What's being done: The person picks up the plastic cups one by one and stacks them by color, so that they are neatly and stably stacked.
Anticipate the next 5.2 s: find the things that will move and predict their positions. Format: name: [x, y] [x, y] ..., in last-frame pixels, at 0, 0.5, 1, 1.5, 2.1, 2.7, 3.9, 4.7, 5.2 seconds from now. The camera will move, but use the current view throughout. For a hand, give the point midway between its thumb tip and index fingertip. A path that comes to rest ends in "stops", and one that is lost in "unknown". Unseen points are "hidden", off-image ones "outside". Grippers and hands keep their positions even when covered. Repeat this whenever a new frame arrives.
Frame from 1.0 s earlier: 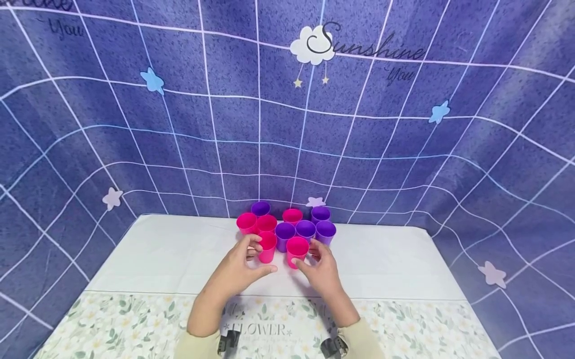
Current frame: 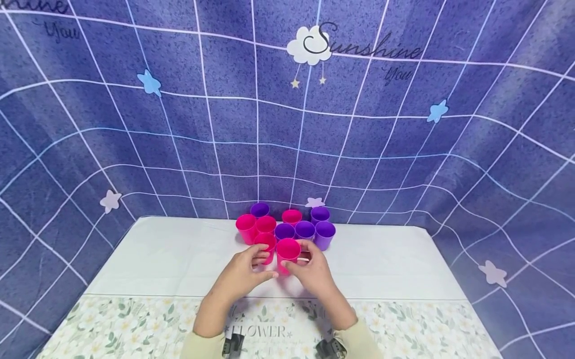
pink plastic cup: [287, 254] [272, 261] [262, 267] [251, 272] [247, 276] [247, 276] [246, 276] [254, 271] [251, 270]
left hand: [267, 259] [265, 262] [256, 265] [247, 271] [245, 277] [243, 278] [243, 279] [251, 275] [249, 269]
right hand: [282, 253] [267, 258] [268, 263] [275, 258] [272, 258] [266, 256] [258, 249] [266, 237] [257, 246]

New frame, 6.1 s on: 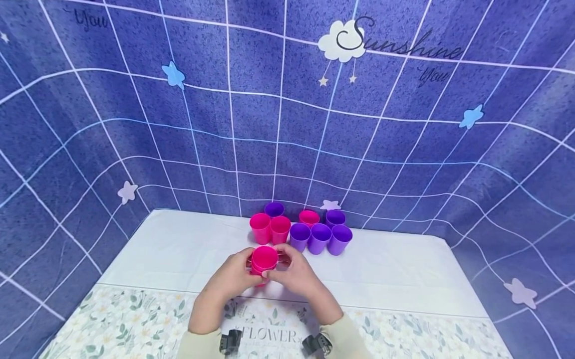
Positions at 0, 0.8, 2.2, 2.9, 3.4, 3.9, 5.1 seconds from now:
pink plastic cup: [309, 217] [309, 217] [307, 216] [304, 213] [305, 208] [311, 202] [314, 222]
right hand: [261, 262] [278, 246] [298, 209] [294, 212] [300, 199] [312, 189] [310, 213]

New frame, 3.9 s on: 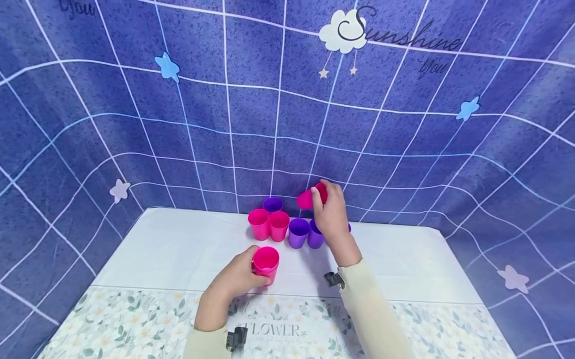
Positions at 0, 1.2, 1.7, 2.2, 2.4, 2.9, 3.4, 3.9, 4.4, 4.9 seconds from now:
pink plastic cup: [311, 197] [314, 217] [291, 232] [279, 244] [278, 245] [271, 253] stops
right hand: [311, 184] [310, 208] [281, 225] [269, 237] [267, 239] [258, 248] [255, 251] [268, 233] [274, 223] [270, 230]

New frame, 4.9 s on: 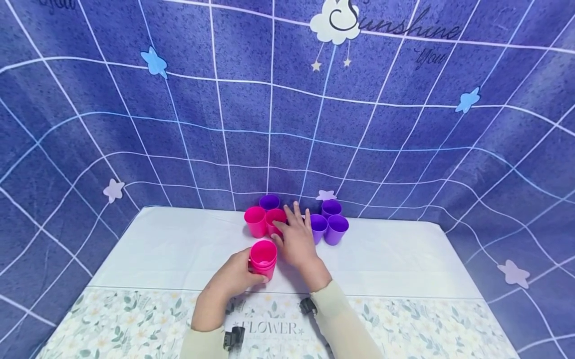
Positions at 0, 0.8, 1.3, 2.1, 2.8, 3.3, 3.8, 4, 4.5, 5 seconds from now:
pink plastic cup: [263, 253] [263, 254] [264, 253] [264, 253] [264, 252] [264, 254] [263, 257] [262, 259] [260, 264] [259, 267]
pink plastic cup: [275, 221] [277, 222] [283, 214] [292, 209] [286, 213] [277, 224] [271, 233] [270, 238] [264, 247] [265, 251]
right hand: [267, 228] [270, 229] [275, 221] [284, 219] [282, 220] [275, 223] [264, 228] [261, 235] [256, 246] [254, 252]

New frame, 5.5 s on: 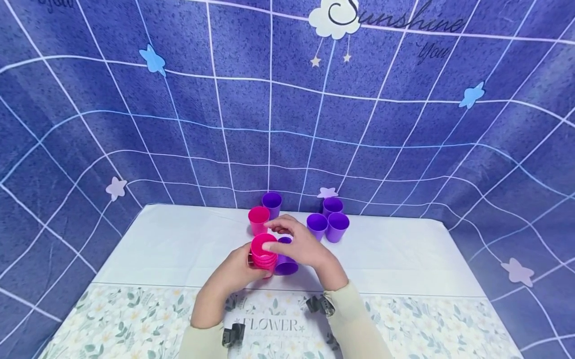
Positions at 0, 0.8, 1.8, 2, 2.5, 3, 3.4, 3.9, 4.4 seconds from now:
pink plastic cup: [259, 218] [259, 218] [267, 221] [274, 216] [282, 211] [280, 213] [284, 214] [286, 212] [273, 224]
right hand: [259, 236] [266, 221] [264, 230] [269, 225] [273, 209] [273, 210] [274, 215] [277, 205] [262, 216]

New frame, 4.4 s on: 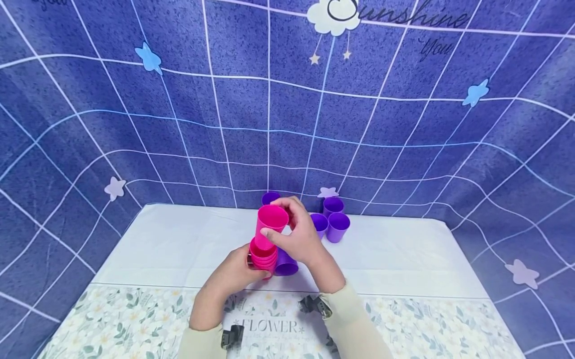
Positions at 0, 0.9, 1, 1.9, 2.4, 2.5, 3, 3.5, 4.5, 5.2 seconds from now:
pink plastic cup: [270, 225] [263, 244] stops
purple plastic cup: [287, 262] [287, 262] [287, 262] [285, 255] [288, 259] [288, 260] [289, 265] [297, 268] [324, 258] [326, 260]
left hand: [264, 263] [264, 262] [264, 263] [263, 261] [260, 262] [260, 263] [257, 264] [254, 268] [292, 301] [308, 275]
right hand: [261, 217] [254, 247] [254, 249] [272, 255] [282, 260] [284, 259] [285, 261] [289, 267] [315, 258] [317, 259]

